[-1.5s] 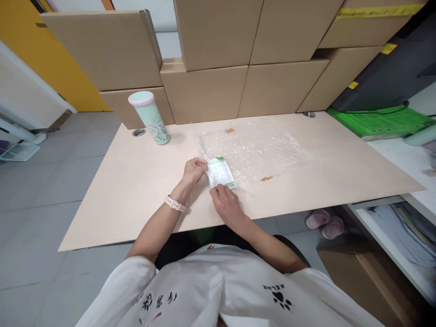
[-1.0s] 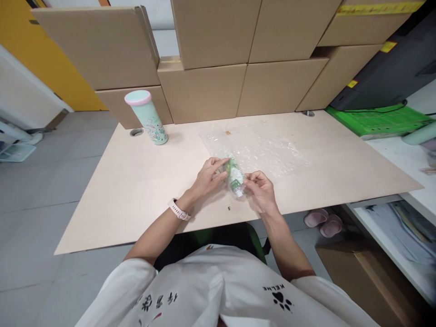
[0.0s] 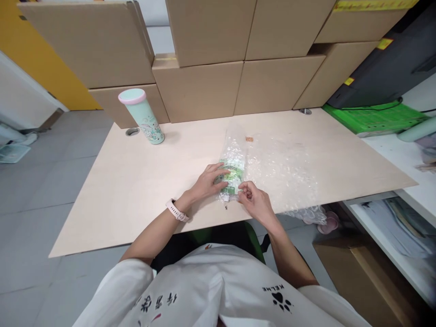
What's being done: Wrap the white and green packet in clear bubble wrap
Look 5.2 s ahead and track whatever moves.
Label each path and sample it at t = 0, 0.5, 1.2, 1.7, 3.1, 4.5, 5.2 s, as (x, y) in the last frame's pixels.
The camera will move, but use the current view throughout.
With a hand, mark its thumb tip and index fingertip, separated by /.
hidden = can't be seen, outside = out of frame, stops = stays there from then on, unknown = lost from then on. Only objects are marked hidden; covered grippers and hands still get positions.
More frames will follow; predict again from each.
white and green packet: (232, 179) (233, 176) (265, 183) (255, 180) (232, 184) (253, 179) (258, 178)
clear bubble wrap sheet: (270, 174) (270, 174) (280, 173) (268, 168) (237, 170) (252, 161) (257, 162)
left hand: (228, 183)/(232, 174) (229, 179)/(226, 167) (250, 216)/(267, 203) (245, 197)/(247, 173) (224, 160)/(220, 150) (254, 191)/(262, 175) (270, 204)/(276, 194)
right hand: (241, 194)/(239, 190) (243, 193)/(240, 193) (258, 208)/(257, 195) (259, 186)/(255, 186) (246, 193)/(234, 189) (268, 200)/(262, 195) (278, 189)/(276, 185)

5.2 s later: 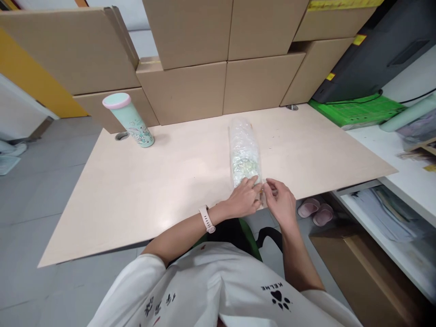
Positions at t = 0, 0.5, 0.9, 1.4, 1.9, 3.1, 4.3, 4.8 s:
white and green packet: (246, 175) (244, 176) (235, 176) (214, 191) (210, 161) (207, 165) hidden (221, 167)
clear bubble wrap sheet: (245, 159) (244, 158) (223, 147) (209, 190) (207, 166) (207, 166) hidden (219, 134)
left hand: (258, 200)/(264, 190) (250, 207)/(259, 190) (235, 186)/(241, 169) (186, 152)/(206, 152) (207, 161)/(210, 155) (198, 164)/(197, 149) unknown
right hand: (265, 185)/(264, 180) (248, 171)/(259, 178) (232, 177)/(238, 169) (216, 194)/(215, 176) (211, 160)/(218, 158) (214, 154)/(207, 147) (230, 144)/(229, 144) (238, 142)/(237, 133)

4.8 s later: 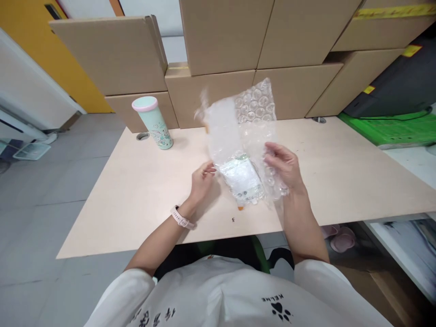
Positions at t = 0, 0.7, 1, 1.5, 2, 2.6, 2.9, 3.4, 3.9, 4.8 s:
white and green packet: (241, 178) (255, 186) (235, 187) (223, 191) (227, 193) (214, 191) (217, 190) (215, 190) (213, 190) (220, 190)
clear bubble wrap sheet: (244, 144) (259, 168) (247, 170) (246, 173) (251, 173) (256, 173) (262, 172) stops
left hand: (211, 175)/(216, 162) (225, 179)/(228, 174) (209, 167)/(209, 164) (238, 192)/(241, 179) (238, 186)/(230, 187) (218, 172)/(213, 183) (199, 168)/(198, 172) (194, 175)/(198, 170) stops
right hand: (265, 155)/(263, 144) (264, 166)/(269, 177) (259, 169)/(243, 170) (239, 181)/(235, 182) (245, 179)/(239, 180) (253, 174)/(248, 176) (255, 163)/(249, 163) (215, 205)/(207, 185) (217, 200)/(205, 187) (231, 184)/(221, 183)

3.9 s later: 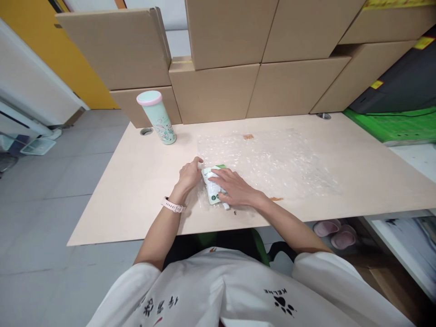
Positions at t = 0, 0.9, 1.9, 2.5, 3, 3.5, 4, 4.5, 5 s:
white and green packet: (216, 184) (223, 184) (225, 187) (224, 182) (235, 179) (247, 178) (239, 179) (258, 177) (258, 178)
left hand: (198, 170)/(201, 162) (197, 171)/(202, 163) (218, 179)/(220, 181) (210, 170)/(208, 170) (220, 166)/(217, 164) (231, 178)/(231, 171) (236, 189)/(236, 161) (254, 201)/(267, 190) (259, 197)/(263, 180)
right hand: (220, 194)/(208, 181) (233, 179)/(223, 178) (235, 180)/(221, 177) (210, 209)/(211, 195) (245, 187)/(241, 180) (264, 180)/(260, 180) (245, 184)/(241, 185) (260, 198)/(258, 193) (267, 194)/(261, 185)

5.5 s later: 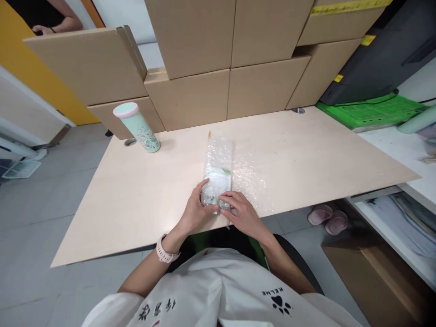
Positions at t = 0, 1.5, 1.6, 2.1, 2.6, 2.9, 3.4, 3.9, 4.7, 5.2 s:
white and green packet: (218, 186) (245, 181) (245, 181) (229, 205) (232, 183) (231, 176) (224, 175) (227, 176) (213, 178) (212, 168)
clear bubble wrap sheet: (230, 176) (242, 163) (244, 163) (218, 176) (230, 183) (230, 177) (223, 175) (226, 176) (226, 174) (231, 146)
right hand: (223, 209)/(216, 199) (253, 180)/(258, 174) (250, 181)/(252, 180) (233, 202)/(233, 197) (237, 184)/(238, 176) (235, 175)/(242, 173) (228, 182)/(226, 165) (243, 173)/(241, 166) (206, 169)/(194, 165) (233, 159)/(248, 138)

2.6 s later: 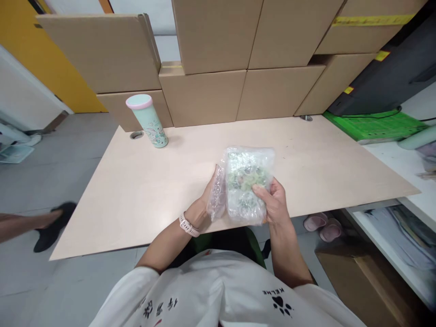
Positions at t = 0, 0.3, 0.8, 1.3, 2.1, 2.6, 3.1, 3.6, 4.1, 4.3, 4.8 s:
white and green packet: (247, 184) (242, 178) (234, 176) (238, 177) (226, 178) (224, 168) (224, 165) (253, 178) (257, 180) (256, 177) (228, 188)
clear bubble wrap sheet: (243, 184) (240, 179) (233, 176) (237, 177) (239, 175) (245, 147) (265, 141) (289, 131) (279, 164) stops
left hand: (222, 165)/(247, 179) (233, 173)/(239, 181) (246, 189)/(239, 166) (240, 189)/(236, 168) (215, 168)/(223, 170) (217, 182)/(216, 171) (212, 172)/(214, 163) (225, 178)/(226, 170) (226, 178)/(226, 173) (226, 176)/(226, 171) (201, 167)/(199, 160)
right hand: (254, 186)/(252, 178) (247, 177)/(252, 175) (238, 183)/(237, 166) (255, 175)/(252, 168) (221, 168)/(209, 164) (251, 160)/(269, 141) (296, 149)/(278, 135) (352, 134)/(350, 127) (262, 178)/(270, 170) (259, 177)/(268, 164) (240, 183)/(237, 178)

